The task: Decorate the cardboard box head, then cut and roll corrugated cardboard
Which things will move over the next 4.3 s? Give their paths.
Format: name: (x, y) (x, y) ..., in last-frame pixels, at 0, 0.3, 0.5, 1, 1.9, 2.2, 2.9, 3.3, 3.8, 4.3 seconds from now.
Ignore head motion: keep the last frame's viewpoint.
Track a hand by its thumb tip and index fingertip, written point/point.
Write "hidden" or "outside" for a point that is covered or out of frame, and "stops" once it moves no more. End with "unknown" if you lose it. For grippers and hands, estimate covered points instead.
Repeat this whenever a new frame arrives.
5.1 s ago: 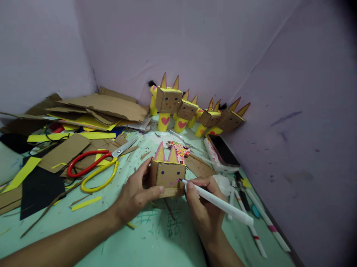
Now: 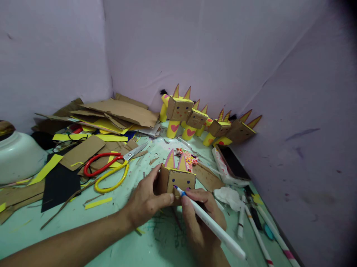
white marker with blue band: (210, 222) (208, 222) (207, 221) (227, 228) (248, 214) (225, 221) (212, 217) (215, 220) (254, 218) (214, 221)
right hand: (185, 198)/(185, 198) (184, 198)/(184, 198) (183, 198)/(182, 198) (197, 199)/(197, 202) (218, 189)/(215, 196) (194, 196)/(194, 199) (185, 194)/(185, 196) (188, 195)/(188, 198) (225, 190)/(222, 190) (213, 221)/(199, 200)

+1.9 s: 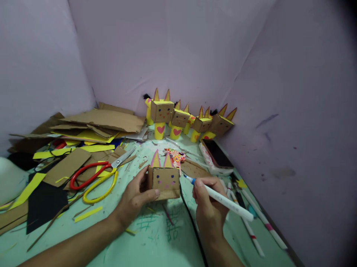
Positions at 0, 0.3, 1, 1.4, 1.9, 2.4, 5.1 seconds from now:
cardboard box head with pointed ears: (164, 182) (163, 182) (163, 183) (163, 183) (163, 182) (163, 181) (152, 172)
white marker with blue band: (219, 197) (200, 206) (192, 205) (195, 207) (227, 200) (200, 211) (194, 208)
white marker with pink band: (258, 212) (258, 212) (258, 212) (258, 212) (258, 212) (258, 212) (177, 232)
white marker cap: (278, 240) (278, 240) (278, 240) (278, 240) (278, 240) (278, 240) (208, 251)
left hand: (160, 189)/(156, 164) (160, 190)/(159, 164) (160, 192)/(158, 166) (160, 193)/(157, 166) (159, 189)/(156, 164) (160, 184)/(151, 163) (159, 227)/(175, 208)
right hand: (197, 180)/(196, 187) (177, 190)/(177, 193) (169, 190)/(169, 192) (171, 191)/(172, 193) (204, 180)/(203, 181) (203, 211)/(189, 194) (197, 243)/(185, 240)

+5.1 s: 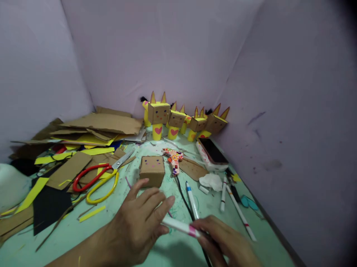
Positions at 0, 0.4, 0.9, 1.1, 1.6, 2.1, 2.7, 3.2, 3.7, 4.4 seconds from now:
cardboard box head with pointed ears: (152, 171) (152, 171) (152, 171) (152, 171) (152, 171) (154, 170) (160, 181) stops
white marker with pink band: (177, 225) (169, 226) (158, 200) (156, 197) (164, 210) (177, 181) (196, 199) (208, 194) (192, 195) (193, 196)
white marker cap: (205, 237) (221, 224) (233, 213) (228, 214) (237, 216) stops
left hand: (160, 219)/(174, 201) (158, 223)/(159, 226) (145, 201)/(146, 208) (149, 202)/(151, 209) (151, 218)/(154, 227) (146, 169)/(147, 166) (154, 191)/(154, 163) (153, 192)/(156, 166) (155, 195)/(155, 165) (154, 195)/(156, 166)
right hand: (195, 232)/(184, 230) (188, 236)/(191, 248) (233, 217)/(233, 224) (234, 215)/(228, 214) (162, 223)/(152, 209) (165, 172)/(172, 177) (182, 186)/(187, 192) (189, 181)/(181, 182) (167, 187)/(169, 191) (167, 185)/(169, 191)

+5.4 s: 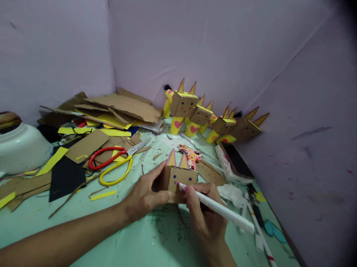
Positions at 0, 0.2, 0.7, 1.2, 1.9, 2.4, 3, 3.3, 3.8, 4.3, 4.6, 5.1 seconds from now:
white marker with pink band: (216, 207) (216, 207) (216, 206) (216, 206) (252, 221) (247, 215) (231, 209) (229, 209) (230, 208) (230, 207) (231, 207) (237, 221)
right hand: (188, 189)/(187, 193) (188, 189)/(187, 194) (188, 188)/(188, 195) (187, 188)/(186, 193) (216, 191)/(215, 199) (215, 191)/(212, 201) (203, 189)/(201, 197) (200, 189)/(199, 196) (201, 187)/(199, 196) (201, 187)/(200, 195) (202, 187)/(201, 195) (203, 192)/(202, 198)

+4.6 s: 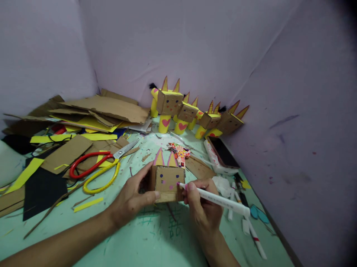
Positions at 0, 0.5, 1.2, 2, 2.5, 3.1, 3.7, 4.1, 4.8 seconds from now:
white marker with pink band: (216, 199) (221, 212) (208, 203) (207, 203) (209, 200) stops
right hand: (189, 183)/(188, 191) (188, 188)/(188, 194) (182, 186)/(182, 197) (180, 189)/(180, 198) (185, 185)/(185, 195) (183, 185)/(184, 197) (185, 184)/(184, 195) (180, 186)/(180, 196) (182, 185)/(182, 196)

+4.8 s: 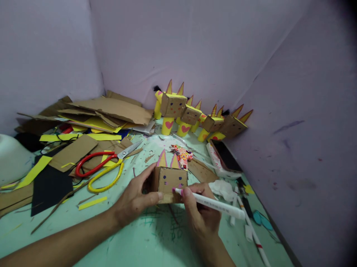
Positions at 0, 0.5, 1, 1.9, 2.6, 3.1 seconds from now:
white marker with pink band: (210, 202) (213, 203) (209, 206) (204, 204) (201, 205) (222, 215)
right hand: (185, 187)/(184, 198) (189, 187)/(188, 197) (183, 190)/(183, 198) (180, 188)/(179, 193) (177, 189)/(174, 192) (192, 192)/(190, 196)

